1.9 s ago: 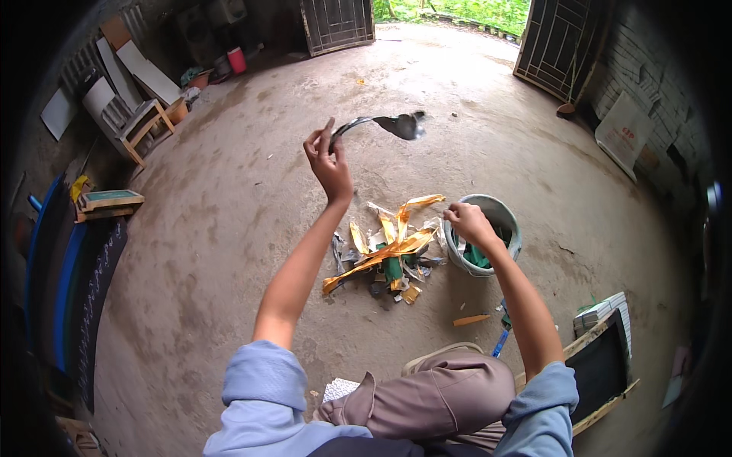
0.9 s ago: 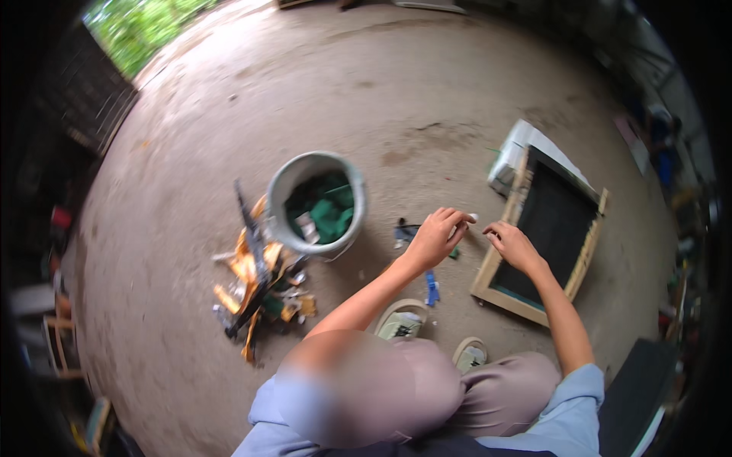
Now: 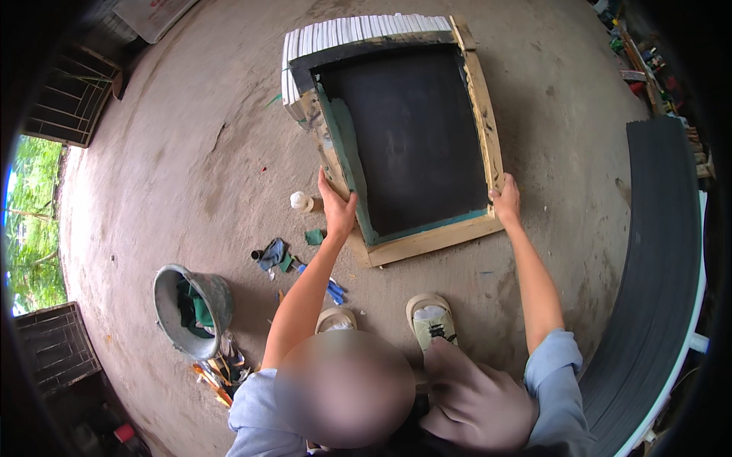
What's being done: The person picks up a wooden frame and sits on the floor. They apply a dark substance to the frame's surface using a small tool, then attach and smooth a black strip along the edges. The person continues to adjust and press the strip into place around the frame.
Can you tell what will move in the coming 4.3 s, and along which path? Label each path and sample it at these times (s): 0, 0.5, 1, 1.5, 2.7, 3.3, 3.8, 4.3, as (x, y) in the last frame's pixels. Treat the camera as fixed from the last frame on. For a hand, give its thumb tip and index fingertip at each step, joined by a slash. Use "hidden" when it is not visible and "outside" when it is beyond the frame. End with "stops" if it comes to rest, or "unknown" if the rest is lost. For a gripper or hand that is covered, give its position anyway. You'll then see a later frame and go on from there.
wooden screen-printing frame: (403, 143) (401, 169) (410, 157) (408, 149) stops
left hand: (354, 193)/(320, 168) (347, 199)/(315, 172) (329, 120)/(310, 123) (328, 123)/(308, 126) (328, 123)/(309, 125) (324, 123)/(308, 125) (314, 125)/(309, 124) (315, 122)/(310, 124)
right hand: (492, 190)/(505, 173) (490, 198)/(495, 184) (351, 115)/(356, 110) (333, 108)/(334, 97) (328, 100)/(333, 103) (316, 93)/(335, 106) (317, 86)/(334, 101) (318, 90)/(331, 100)

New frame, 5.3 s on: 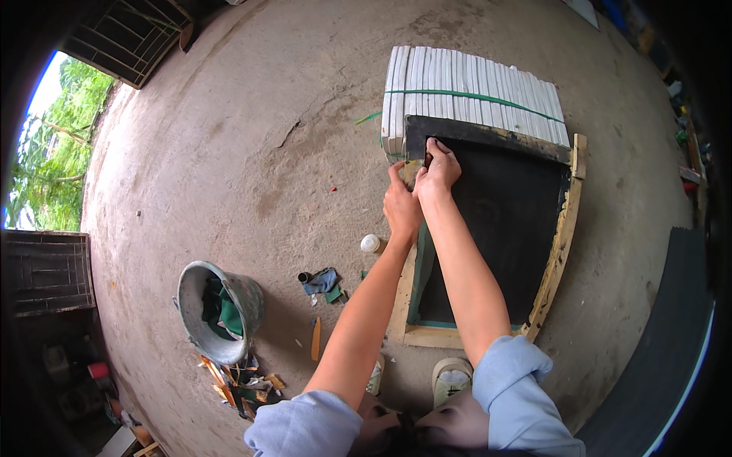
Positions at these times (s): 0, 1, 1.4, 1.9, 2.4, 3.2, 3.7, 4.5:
left hand: (425, 172)/(401, 167) (424, 171)/(400, 167) (424, 171)/(400, 166) (424, 171)/(402, 167) (427, 172)/(405, 167) (422, 229)/(424, 198) (497, 322)/(496, 315) (506, 319)/(512, 309)
right hand: (429, 138)/(432, 140) (427, 135)/(435, 148) (427, 139)/(434, 152) (430, 144)/(438, 160) (432, 146)/(442, 164) (512, 284)/(511, 282) (524, 323)/(527, 315) (518, 325)/(525, 322)

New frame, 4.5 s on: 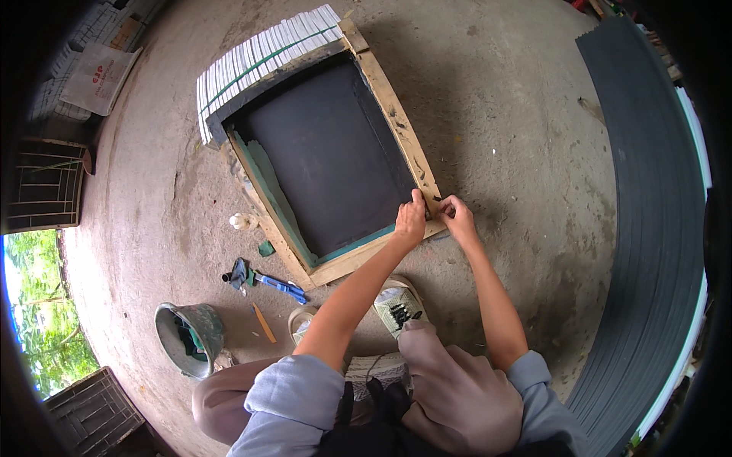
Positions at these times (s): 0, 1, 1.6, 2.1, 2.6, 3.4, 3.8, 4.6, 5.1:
wooden screen-printing frame: (328, 158) (326, 159) (327, 158) (328, 157) (328, 156) (326, 156) (326, 157) (310, 163) (316, 171)
black tape strip: (389, 128) (389, 128) (389, 128) (389, 128) (389, 128) (387, 135) (389, 135) (374, 142) (383, 141)
left hand: (419, 215)/(417, 202) (423, 214)/(418, 209) (417, 212)/(409, 205) (427, 217)/(419, 207) (421, 215)/(415, 215) (417, 215)/(413, 205) (415, 216)/(409, 213) (395, 205)/(390, 200) (408, 211)/(383, 178)
right hand: (439, 214)/(443, 207) (437, 216)/(442, 208) (437, 215)/(443, 209) (434, 214)/(445, 204) (431, 214)/(444, 196) (425, 218)/(442, 197) (423, 219)/(441, 198) (413, 212)/(416, 179) (411, 199)/(406, 195)

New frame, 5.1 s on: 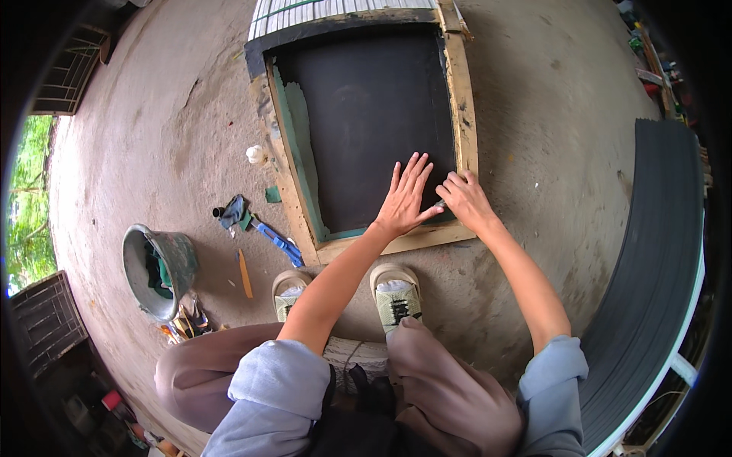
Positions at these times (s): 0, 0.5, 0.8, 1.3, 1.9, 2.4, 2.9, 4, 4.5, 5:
wooden screen-printing frame: (366, 131) (369, 137) (368, 135) (366, 130) (373, 130) (383, 83) (395, 121) (354, 158) (346, 161) (358, 137)
black tape strip: (450, 131) (452, 127) (449, 117) (445, 114) (448, 114) (494, 102) (510, 129) (479, 138) (488, 133) (474, 141)
left hand: (444, 210)/(431, 167) (438, 225)/(425, 168) unknown
right hand: (447, 197)/(443, 192) (457, 201)/(454, 198) (456, 189)/(464, 186) (452, 172)/(461, 170) (459, 163)/(465, 162) (481, 146)/(487, 145) (478, 195)/(479, 189) (452, 176)/(445, 183) (455, 182)/(452, 181) (442, 171)/(444, 179)

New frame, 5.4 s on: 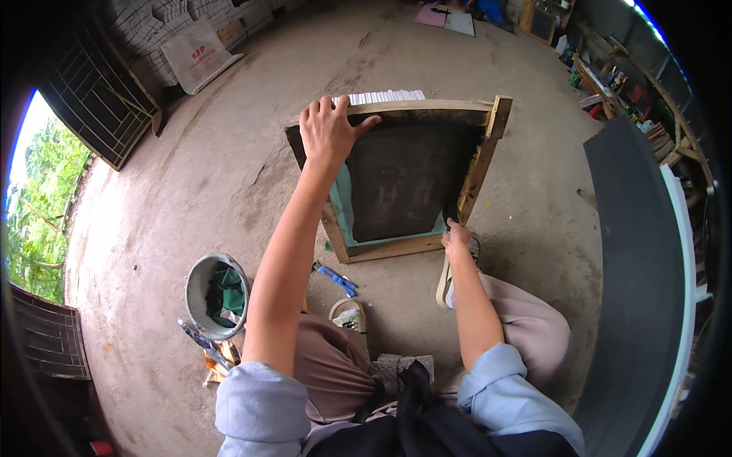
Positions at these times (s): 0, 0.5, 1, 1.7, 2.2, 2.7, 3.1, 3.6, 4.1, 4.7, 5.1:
wooden screen-printing frame: (400, 181) (395, 185) (397, 181) (401, 177) (392, 175) (389, 180) (395, 180) (386, 178) (391, 176) (395, 172) (388, 188)
black tape strip: (457, 197) (457, 203) (456, 197) (458, 188) (448, 198) (453, 219) (475, 208) (459, 169) (462, 156) (458, 193) (499, 151)
left hand: (378, 118)/(343, 102) (372, 122)/(337, 105) (374, 118)/(340, 105) (381, 123)/(345, 102) (428, 124)/(389, 108) (426, 121)/(389, 104) (432, 119)/(395, 102) (424, 119)/(389, 101) (386, 110)/(349, 107) (380, 118)/(349, 98) (323, 139)/(327, 109)
right hand: (447, 215)/(448, 220) (458, 227)/(452, 231) (444, 247)/(449, 227) (452, 181)/(449, 192) (450, 184)/(446, 193) (454, 210)/(449, 236) (461, 241)/(471, 235) (483, 158)/(485, 156) (460, 149)/(461, 160) (454, 194)/(455, 209) (476, 165)/(505, 145)

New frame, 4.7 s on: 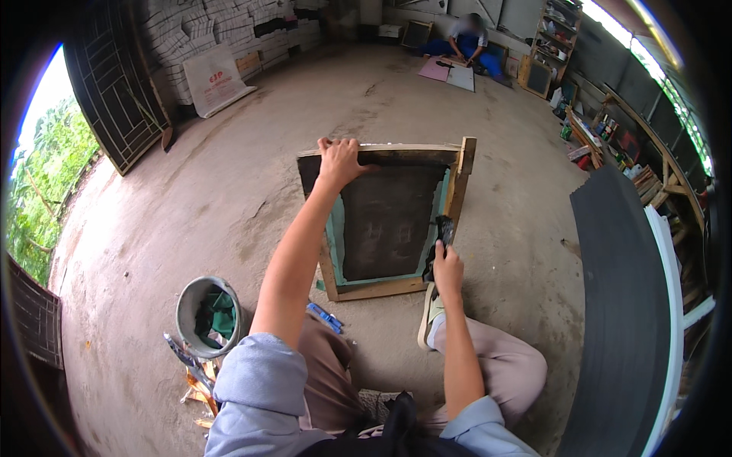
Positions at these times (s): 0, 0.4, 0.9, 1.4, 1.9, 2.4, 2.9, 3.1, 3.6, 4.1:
wooden screen-printing frame: (387, 219) (380, 232) (378, 218) (387, 224) (391, 230) (374, 231) stops
black tape strip: (441, 240) (481, 203) (452, 221) (452, 213) (464, 203) (267, 222) (178, 372) (175, 395) (186, 428) (187, 422)
left hand: (378, 169)/(352, 149) (326, 184)/(333, 157) (326, 231)/(301, 208) (339, 224)/(322, 206) (346, 223)/(333, 210) (273, 241)/(260, 231) (193, 380)/(189, 380) (200, 413)/(197, 414) (195, 409)/(197, 409) (272, 289)/(271, 286)
right hand: (438, 241)/(439, 256) (460, 216)/(488, 198) (434, 229)/(454, 224) (441, 227)/(455, 226) (456, 211)/(463, 210) (282, 221)/(273, 220) (178, 335)/(186, 321) (173, 316)/(180, 316) (209, 380)/(204, 373) (301, 277)/(297, 272)

